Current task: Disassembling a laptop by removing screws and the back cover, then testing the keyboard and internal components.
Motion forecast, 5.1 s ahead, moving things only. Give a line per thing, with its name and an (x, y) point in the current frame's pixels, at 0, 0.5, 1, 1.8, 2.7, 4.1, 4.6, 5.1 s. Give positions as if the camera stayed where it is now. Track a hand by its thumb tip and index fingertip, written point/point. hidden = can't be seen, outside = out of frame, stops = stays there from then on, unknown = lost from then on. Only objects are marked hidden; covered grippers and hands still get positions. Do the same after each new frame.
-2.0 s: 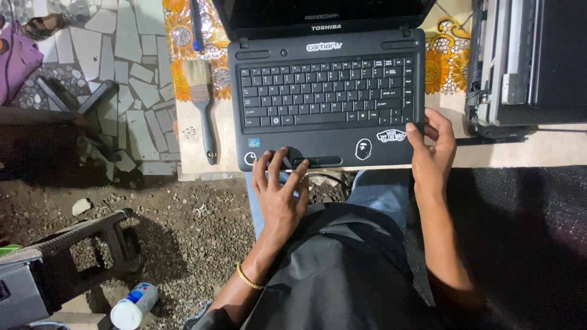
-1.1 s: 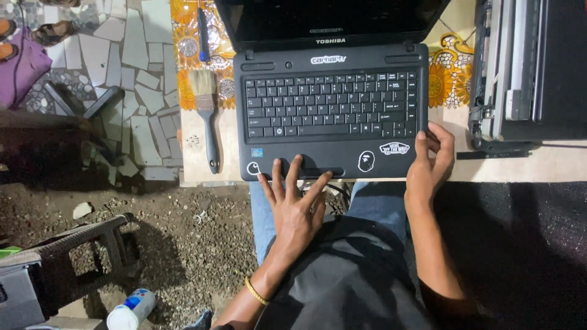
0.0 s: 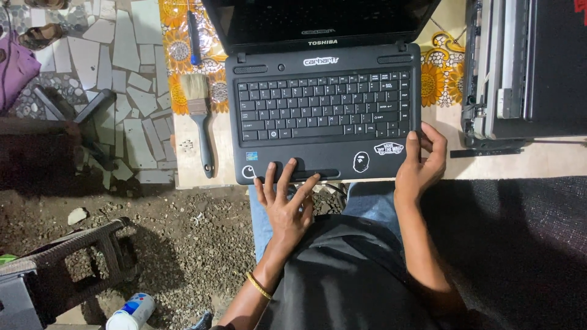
left hand: (309, 192)/(319, 177) (308, 191)/(318, 176) (308, 191)/(319, 177) (309, 191)/(321, 179) (308, 192)/(317, 176) (267, 139)/(243, 118) stops
right hand: (413, 135)/(424, 126) (412, 135)/(424, 126) (414, 135)/(424, 127) (415, 136)/(425, 129) (419, 135)/(425, 129) (416, 133)/(424, 124) (380, 110)/(404, 73) (379, 111)/(395, 79)

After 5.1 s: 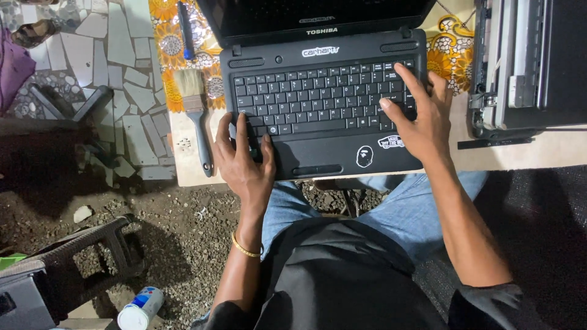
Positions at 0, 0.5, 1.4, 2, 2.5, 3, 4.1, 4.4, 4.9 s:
left hand: (264, 136)/(243, 113) (263, 135)/(244, 114) (263, 135)/(244, 113) (264, 135)/(245, 112) (264, 135)/(245, 112) (262, 134)/(245, 114) (266, 113)/(235, 86) (269, 104)/(243, 79) (273, 99)/(248, 75)
right hand: (382, 103)/(399, 68) (376, 126)/(403, 71) (405, 118)/(433, 94) (407, 113)/(435, 92) (406, 115)/(434, 91) (414, 113)/(415, 61) (391, 105)/(413, 63) stops

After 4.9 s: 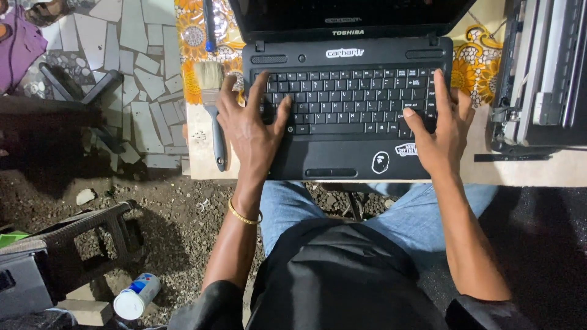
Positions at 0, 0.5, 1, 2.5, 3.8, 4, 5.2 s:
left hand: (291, 96)/(268, 70) (330, 82)/(303, 57) (325, 81)/(303, 58) (320, 79)/(303, 58) stops
right hand: (407, 110)/(440, 72) (408, 110)/(439, 73) (411, 109)/(437, 77) (425, 106)/(454, 81) stops

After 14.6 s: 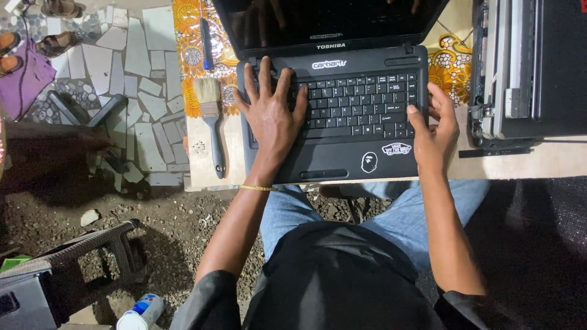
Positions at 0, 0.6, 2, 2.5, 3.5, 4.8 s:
left hand: (305, 88)/(291, 72) (292, 155)/(271, 130) (278, 172)/(264, 154) stops
right hand: (411, 109)/(430, 86) (415, 98)/(428, 83) (292, 90)/(292, 76) (292, 89)/(294, 73) (291, 88)/(294, 70) (285, 91)/(295, 81)

